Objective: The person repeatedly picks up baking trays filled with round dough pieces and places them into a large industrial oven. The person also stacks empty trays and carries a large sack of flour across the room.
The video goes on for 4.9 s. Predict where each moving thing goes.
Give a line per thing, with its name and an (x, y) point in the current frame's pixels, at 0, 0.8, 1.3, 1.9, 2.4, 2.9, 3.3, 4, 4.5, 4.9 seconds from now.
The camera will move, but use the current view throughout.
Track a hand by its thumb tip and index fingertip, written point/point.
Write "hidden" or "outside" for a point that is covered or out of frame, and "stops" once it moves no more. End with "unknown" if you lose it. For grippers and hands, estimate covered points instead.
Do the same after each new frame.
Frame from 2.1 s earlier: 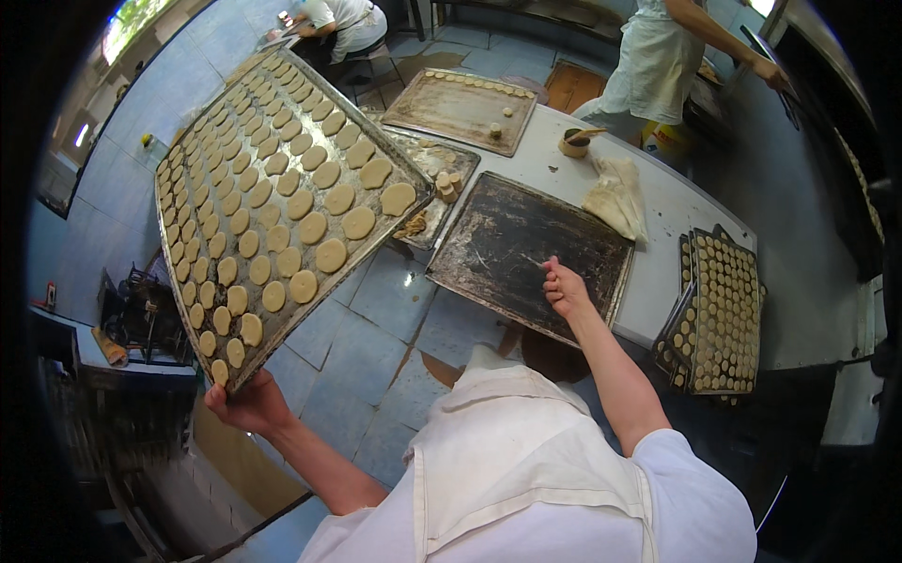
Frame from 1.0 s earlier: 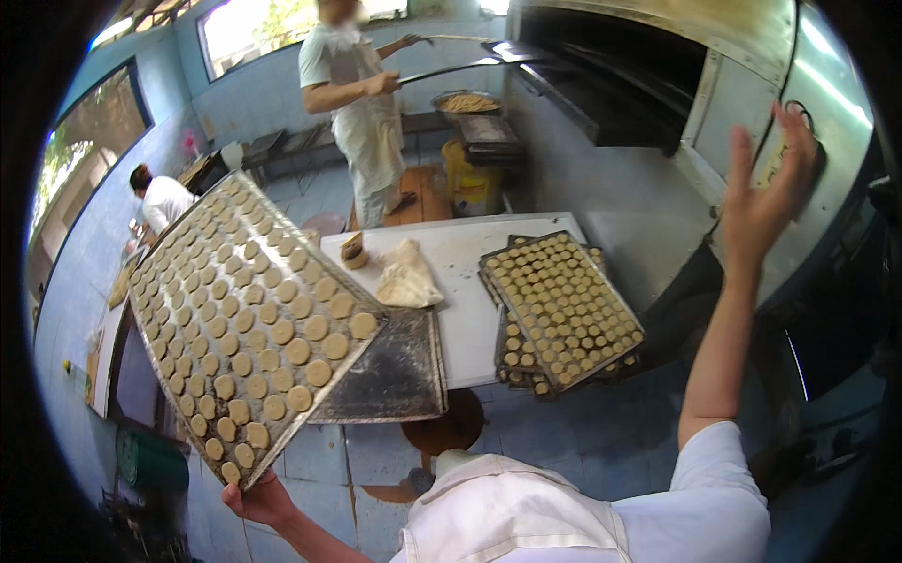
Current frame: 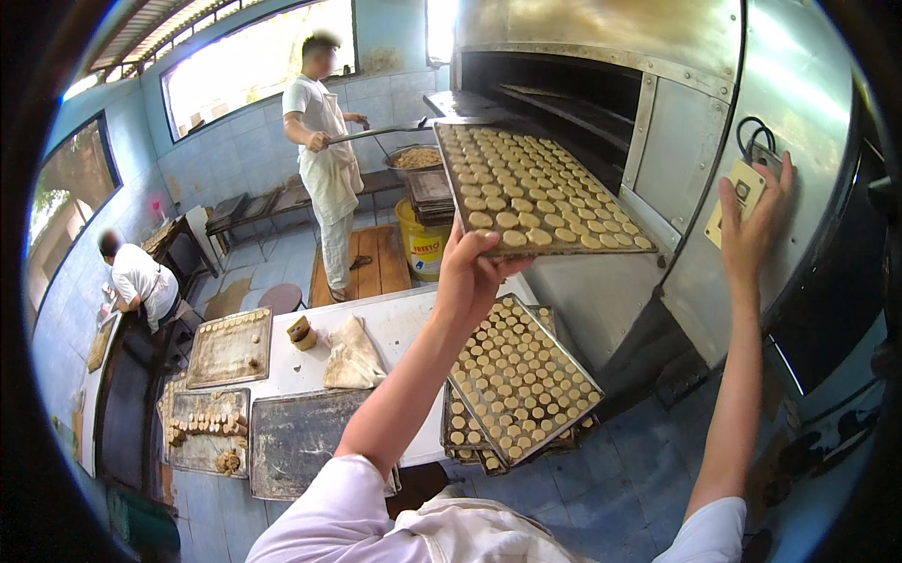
baking tray of dough rounds: (538, 190) (485, 134) hidden hidden hidden hidden hidden hidden hidden hidden
baking tray of dough rounds: (517, 377) (517, 377) (517, 377) (475, 320) (443, 219) (517, 172) (507, 165) (491, 153) (533, 150) hidden
left hand: (494, 237)/(492, 198) (471, 217)/(475, 216) (509, 463)/(508, 465) (416, 363)/(423, 349) (277, 303)/(330, 261) (355, 168)/(406, 162) (422, 173)/(441, 161) (442, 174)/(455, 173) (450, 439)/(439, 442) (474, 406)/(482, 398)

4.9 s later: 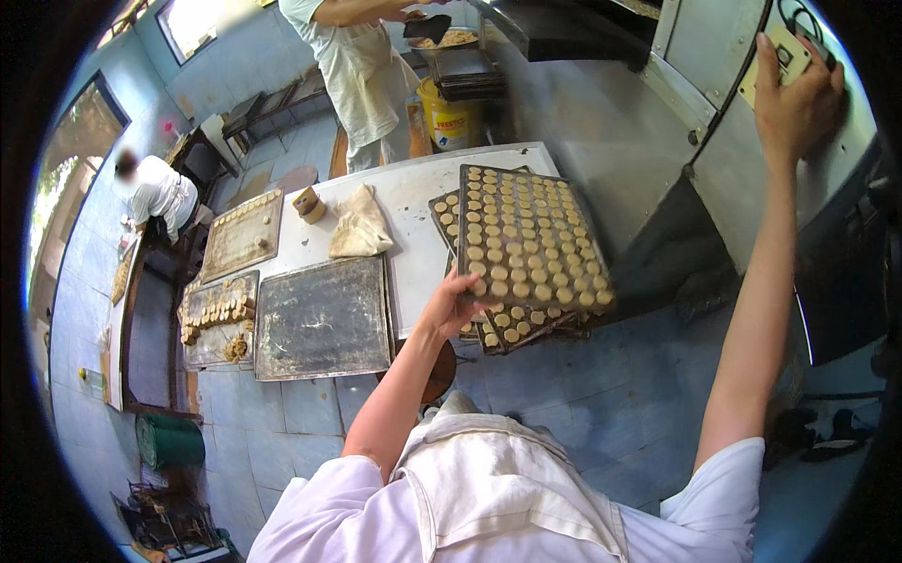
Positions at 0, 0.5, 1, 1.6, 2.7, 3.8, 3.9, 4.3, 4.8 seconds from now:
baking tray of dough rounds: (527, 235) (414, 91) outside outside (479, 2) hidden hidden hidden hidden
baking tray of dough rounds: (514, 325) (514, 325) (514, 325) (514, 325) (524, 253) (406, 55) (416, 53) (496, 67) (501, 73)
left hand: (472, 269)/(484, 263) (286, 159)/(319, 139) outside (444, 19)/(451, 9) (497, 343)/(499, 345) (248, 135)/(290, 107) (249, 130)/(291, 103) (391, 153)/(428, 130) (423, 170)/(442, 132)
right hand: (760, 40)/(798, 39) (785, 57)/(810, 50) (783, 58)/(802, 46) (780, 60)/(803, 50) (759, 42)/(799, 45) (761, 42)/(803, 45) (758, 40)/(800, 42) (771, 52)/(804, 49) (751, 73)/(807, 50)

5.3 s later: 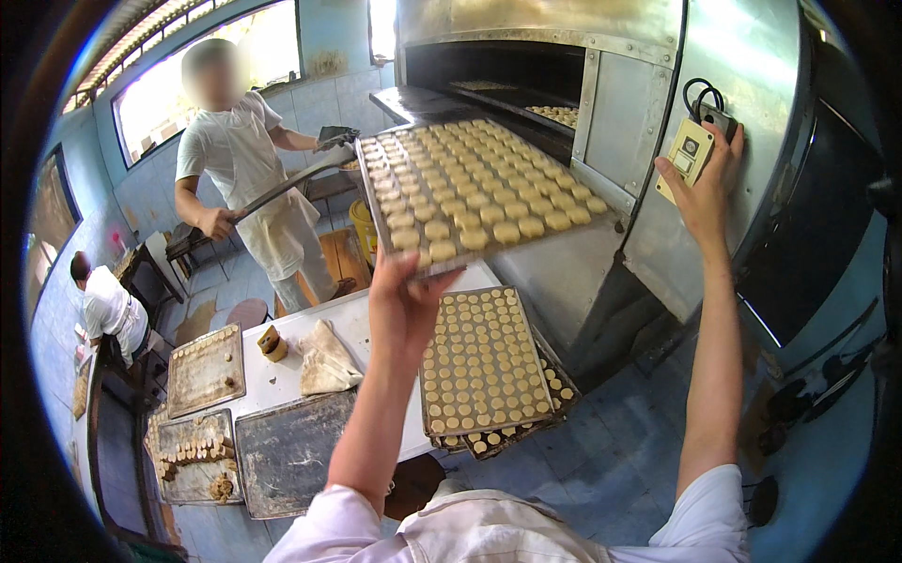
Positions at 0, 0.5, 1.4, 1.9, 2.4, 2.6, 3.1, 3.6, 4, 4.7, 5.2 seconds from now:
baking tray of dough rounds: (469, 184) (434, 135) hidden hidden hidden hidden hidden hidden hidden hidden hidden
baking tray of dough rounds: (483, 359) (483, 359) (510, 346) (514, 311) (529, 315) (516, 322) (458, 353) (443, 341) (473, 340) (252, 255) (254, 162)
round dough piece: hidden hidden hidden hidden (492, 245) (501, 271) (501, 387) (485, 392) hidden hidden hidden
round dough piece: hidden hidden hidden hidden hidden hidden hidden (442, 293) (447, 276) (530, 387) (555, 401)
left hand: (410, 255)/(407, 221) (421, 206)/(417, 199) (421, 348)/(435, 337) (363, 255)/(407, 249) (361, 260)/(410, 256) (340, 276)/(391, 260) (307, 320)/(356, 295) (283, 319)/(350, 306) (292, 310)/(355, 299) (178, 347)/(205, 266) (207, 197)/(258, 141)
right hand: (659, 161)/(710, 122) (657, 158)/(703, 120) (672, 143)/(716, 119) (517, 329)/(528, 309) (492, 259)/(494, 253) (508, 275)/(508, 272) (498, 381)/(510, 381) (485, 388)/(493, 386) (463, 293)/(461, 270) (530, 381)/(534, 377) (562, 400)/(563, 393)

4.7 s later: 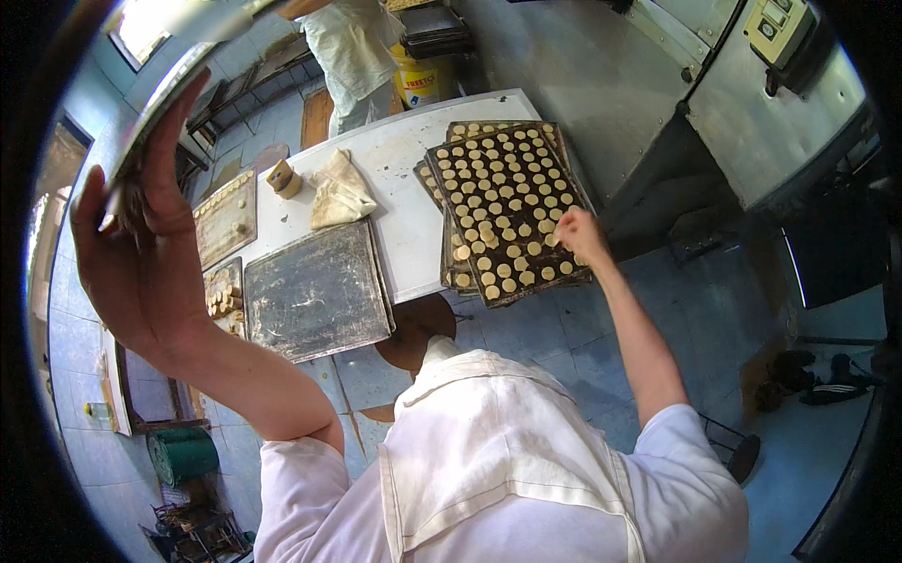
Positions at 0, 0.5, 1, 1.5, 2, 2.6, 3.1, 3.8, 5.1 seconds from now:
baking tray of dough rounds: (190, 63) outside outside outside hidden hidden hidden hidden hidden
dark baking tray of dough rounds: (509, 208) (509, 208) (509, 208) (509, 208) (509, 208) (509, 208) (509, 208) (507, 209) (481, 179)
round dough piece: (555, 236) (580, 259) hidden hidden hidden hidden hidden hidden hidden
small dough scrap: hidden hidden hidden hidden (523, 294) (357, 275) stops
left hand: (100, 185)/(149, 98) (141, 28)/outside outside outside outside (437, 304)/(435, 294) (467, 253)/(467, 225) (484, 307)/(472, 308) (421, 288)/(417, 254)
right hand: (556, 230)/(561, 226) (588, 260)/(591, 252) (582, 255)/(585, 257) (582, 272)/(584, 266) (522, 287)/(524, 287) (492, 237)/(499, 236) (506, 260)/(519, 253) (560, 244)/(566, 231) unknown

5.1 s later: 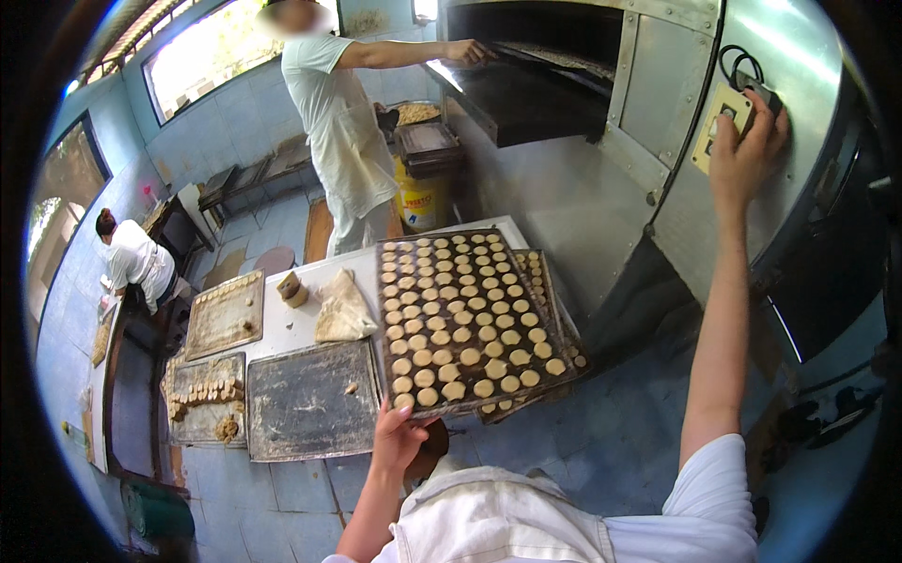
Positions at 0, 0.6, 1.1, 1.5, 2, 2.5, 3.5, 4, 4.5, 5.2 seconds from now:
dark baking tray of dough rounds: (465, 317) (440, 125) (500, 90) (518, 92) (500, 149) (377, 182) (223, 340) (231, 338) (242, 334) (287, 282)
round dough piece: hidden hidden hidden hidden hidden (525, 272) (476, 277) (519, 259) hidden hidden
left hand: (408, 406)/(408, 376) (254, 228)/(300, 192) (295, 109)/(377, 97) (280, 111)/(404, 91) (237, 204)/(362, 172) (219, 314)/(257, 271) (197, 505)/(190, 472) (192, 485)/(188, 455) (202, 488)/(202, 462) (227, 413)/(233, 394)
right hand: (728, 113)/(746, 89) (733, 122)/(748, 96) (709, 118)/(754, 105) (510, 136)/(504, 130) (500, 121)/(477, 111) (542, 272)/(532, 268) (476, 275)/(483, 272) (524, 253)/(524, 253) (516, 255)/(521, 252) (683, 146)/(760, 106)

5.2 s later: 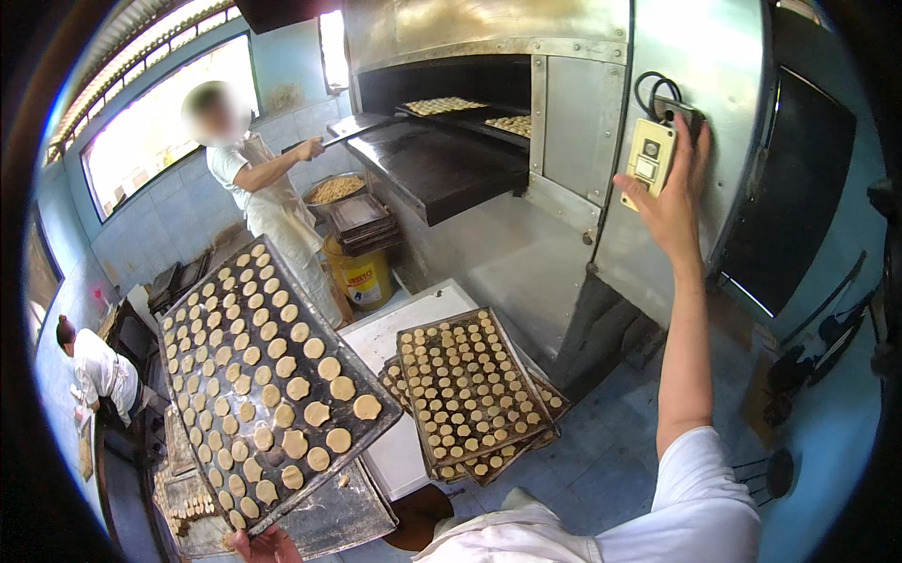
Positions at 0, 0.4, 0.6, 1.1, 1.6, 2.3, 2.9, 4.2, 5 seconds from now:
dark baking tray of dough rounds: (261, 383) (297, 376) (296, 369) (310, 186) (433, 255) (412, 251) (434, 243) (440, 274) (422, 278)
left hand: (233, 530)/(234, 508) (247, 525)/(251, 486) (241, 516)/(244, 478) (138, 308)/(187, 263) (382, 366)/(389, 330) (329, 327)/(354, 300) (362, 329)/(373, 295) (429, 395)/(423, 359) (434, 391)/(426, 350)
right hand: (624, 171)/(683, 118) (625, 154)/(678, 92) (620, 161)/(679, 94) (628, 153)/(676, 98) (640, 127)/(673, 98) (640, 123)/(668, 97) (640, 123)/(671, 98) (640, 123)/(669, 99) (646, 127)/(675, 103)

